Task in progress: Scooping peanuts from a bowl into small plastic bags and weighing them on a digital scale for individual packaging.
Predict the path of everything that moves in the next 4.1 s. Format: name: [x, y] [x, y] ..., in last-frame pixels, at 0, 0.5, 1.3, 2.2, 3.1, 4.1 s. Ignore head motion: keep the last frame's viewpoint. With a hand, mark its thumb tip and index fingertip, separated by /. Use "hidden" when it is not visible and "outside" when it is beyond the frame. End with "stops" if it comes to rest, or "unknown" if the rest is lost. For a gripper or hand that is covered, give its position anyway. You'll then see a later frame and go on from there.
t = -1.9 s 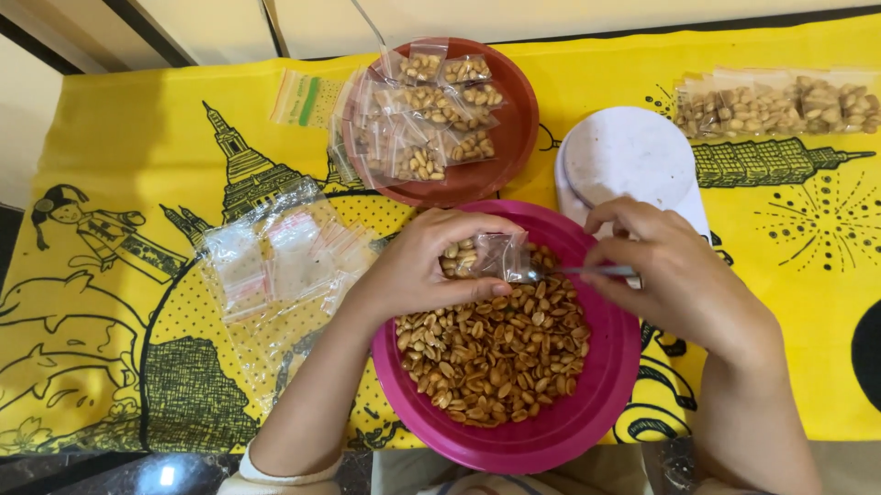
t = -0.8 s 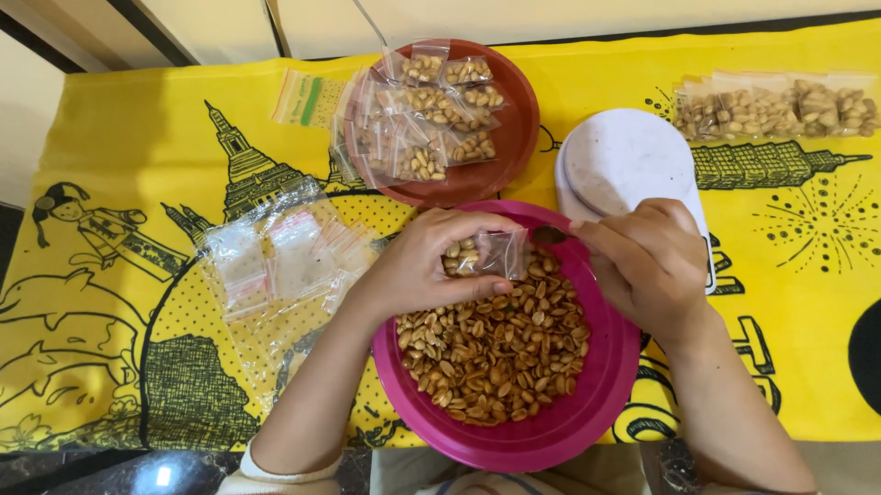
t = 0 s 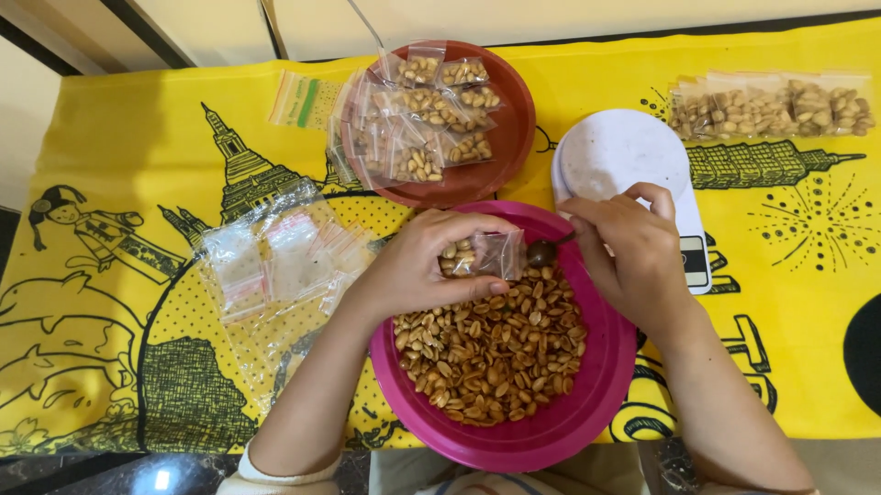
metal spoon: [570, 238] [558, 235] [553, 231] [555, 245] [548, 253] [606, 217]
right hand: [576, 213]/[562, 206] [570, 215]/[555, 209] [576, 212]/[563, 206] [573, 210]/[557, 204] [558, 227]/[548, 218] [641, 176]/[633, 170]

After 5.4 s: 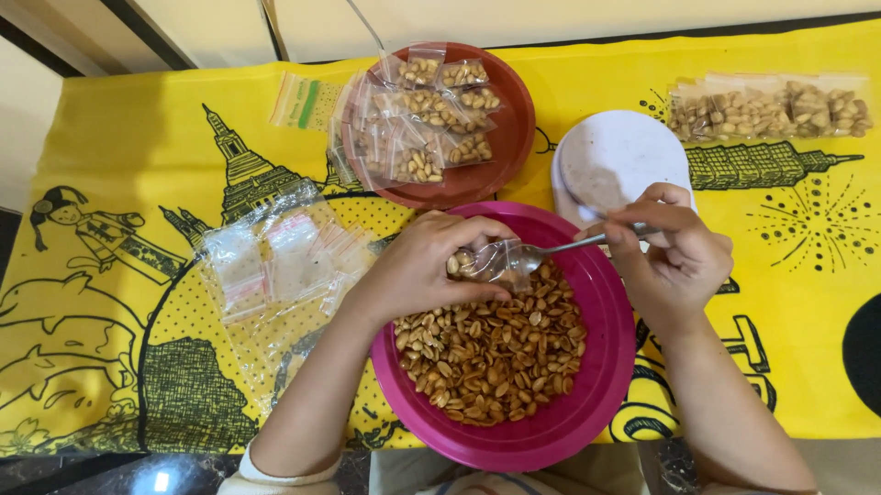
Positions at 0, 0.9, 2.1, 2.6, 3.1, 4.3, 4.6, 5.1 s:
metal spoon: [575, 245] [612, 212] [559, 254] stops
small clear zip bag of peanuts: [486, 263] [484, 241] [499, 257] [508, 262] [517, 262] [636, 172] stops
left hand: [506, 299]/[514, 240] [500, 273]/[504, 219] [504, 269]/[515, 236] [504, 280]/[515, 242] [500, 279]/[514, 240] [499, 264]/[509, 248] [499, 261]/[503, 265] [499, 261]/[503, 265]
right hand: [606, 228]/[618, 218] [671, 184]/[672, 183] [532, 254]/[540, 258] [529, 258]/[532, 255] [529, 264]/[527, 251] [678, 149]/[682, 133] stops

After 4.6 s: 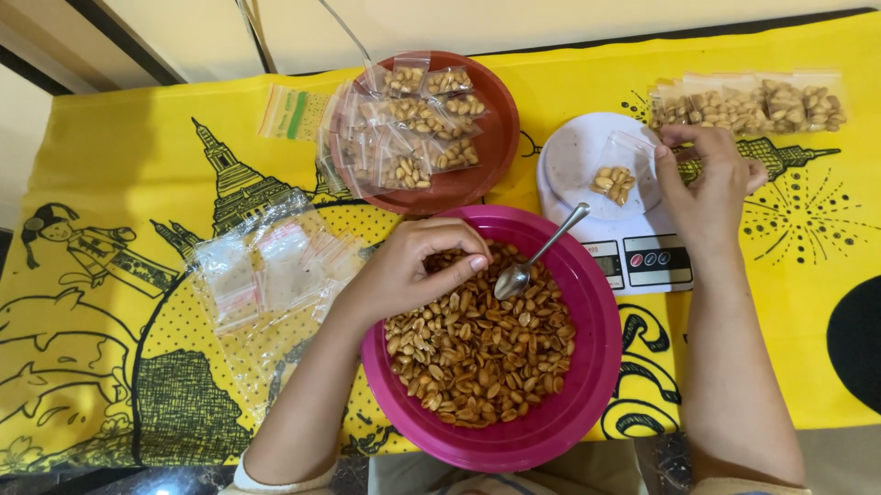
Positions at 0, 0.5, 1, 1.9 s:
right hand: [658, 150]/[663, 135] [659, 152]/[660, 137] [602, 197]/[622, 141] [630, 150]/[640, 124]

